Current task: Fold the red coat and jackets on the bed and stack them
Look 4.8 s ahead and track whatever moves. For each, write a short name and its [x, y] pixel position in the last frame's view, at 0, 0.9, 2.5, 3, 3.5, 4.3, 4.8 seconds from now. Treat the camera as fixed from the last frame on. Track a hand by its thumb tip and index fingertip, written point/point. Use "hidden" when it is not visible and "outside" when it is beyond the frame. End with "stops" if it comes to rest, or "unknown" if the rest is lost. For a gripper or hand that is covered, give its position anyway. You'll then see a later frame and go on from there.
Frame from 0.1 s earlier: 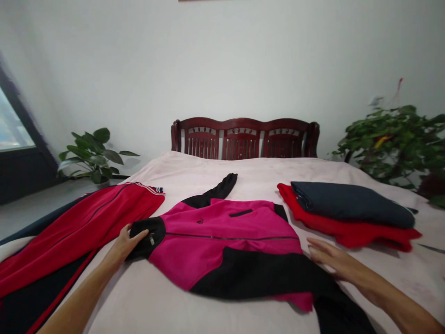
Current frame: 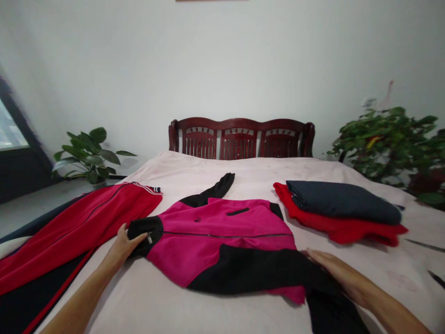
magenta and black zip jacket: [224, 239] [238, 248] [240, 252] [237, 255] [239, 264] [234, 253] [234, 254]
right hand: [303, 248]/[294, 254] [319, 246]/[320, 235] unknown

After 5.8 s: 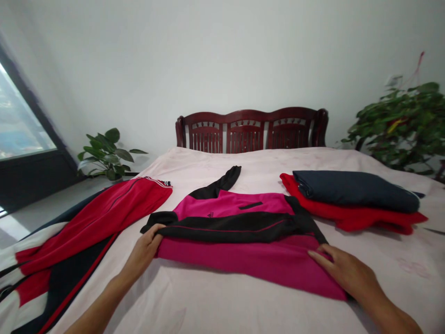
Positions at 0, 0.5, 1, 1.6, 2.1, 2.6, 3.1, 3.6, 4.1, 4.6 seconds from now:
left hand: [164, 232]/[169, 233] [165, 247]/[171, 243] [154, 253]/[157, 253] [145, 273]/[153, 278] [229, 258]/[235, 237] [199, 259]/[202, 238] [183, 264]/[187, 245] [194, 202]/[196, 199] [197, 194]/[191, 198] [186, 207]/[184, 209]
right hand: [308, 250]/[316, 258] [299, 232]/[292, 213] [337, 248]/[315, 233] [362, 295]/[332, 283] [255, 268]/[245, 244] [305, 268]/[297, 244] [310, 269]/[299, 245] [277, 202]/[272, 199] [271, 194]/[272, 196] [285, 209]/[293, 219]

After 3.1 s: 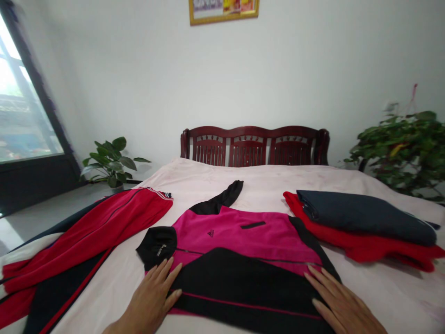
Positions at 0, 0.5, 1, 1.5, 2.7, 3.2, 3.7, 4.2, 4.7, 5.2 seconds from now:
magenta and black zip jacket: [240, 264] [238, 259] [236, 255] [237, 265] [238, 265] [233, 267] [240, 269] stops
left hand: [178, 290]/[184, 267] [195, 218]/[197, 214] [198, 209]/[192, 212] [186, 222]/[184, 225] [225, 252]/[238, 239] [190, 240]/[198, 234] [186, 237]/[191, 235] [187, 234]/[193, 232] [193, 225]/[196, 224] [195, 212]/[194, 219]
right hand: [320, 306]/[307, 276] [281, 223]/[275, 219] [275, 213]/[276, 216] [290, 232]/[298, 243] [267, 225]/[262, 224] [237, 214]/[238, 213] [264, 245]/[259, 249] [281, 226]/[268, 221] [306, 243]/[298, 240] [304, 236]/[298, 230]

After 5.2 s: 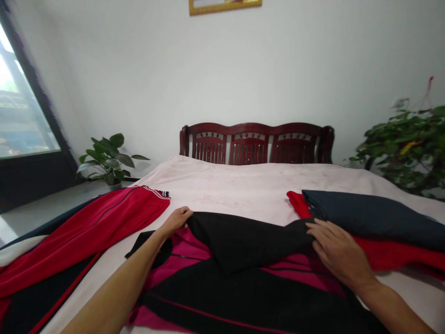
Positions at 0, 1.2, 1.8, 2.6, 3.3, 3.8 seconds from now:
magenta and black zip jacket: [243, 276] [241, 278] [242, 283] [244, 285] [244, 287] [241, 288]
left hand: [193, 213]/[192, 220] [194, 220]/[186, 226] [188, 226]/[188, 222] [227, 269]/[219, 236] [226, 282]/[224, 239] [230, 286]/[232, 255]

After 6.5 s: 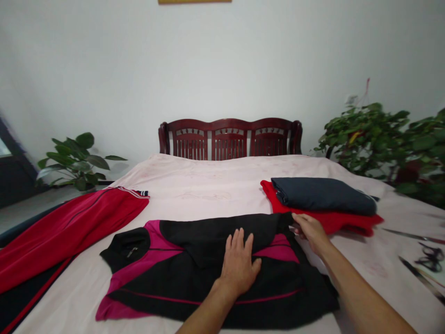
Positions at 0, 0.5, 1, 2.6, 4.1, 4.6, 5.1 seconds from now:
magenta and black zip jacket: [218, 266] [218, 266] [220, 265] [218, 267] [180, 263] [178, 266] [179, 267]
left hand: [261, 260]/[252, 234] [262, 261]/[256, 236] [242, 242]/[243, 239] [281, 250]/[268, 230] [164, 232]/[176, 232] [220, 228]/[222, 221] [224, 217]/[218, 216]
right hand: [292, 213]/[293, 219] [290, 216]/[291, 218] [293, 220]/[293, 222] [297, 235]/[294, 248] [191, 278]/[185, 256] [182, 290]/[180, 259] [199, 295]/[195, 269]

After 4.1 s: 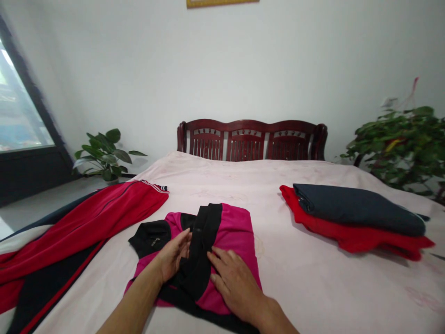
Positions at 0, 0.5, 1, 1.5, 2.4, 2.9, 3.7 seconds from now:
left hand: [187, 228]/[197, 229] [241, 230]/[242, 223] [243, 219]/[236, 218] [238, 213]/[233, 214] [238, 233]/[235, 221] [238, 230]/[235, 222] [237, 228]/[235, 222]
right hand: [213, 275]/[206, 253] [204, 286]/[201, 256] [220, 293]/[216, 267] [240, 297]/[242, 309] unknown

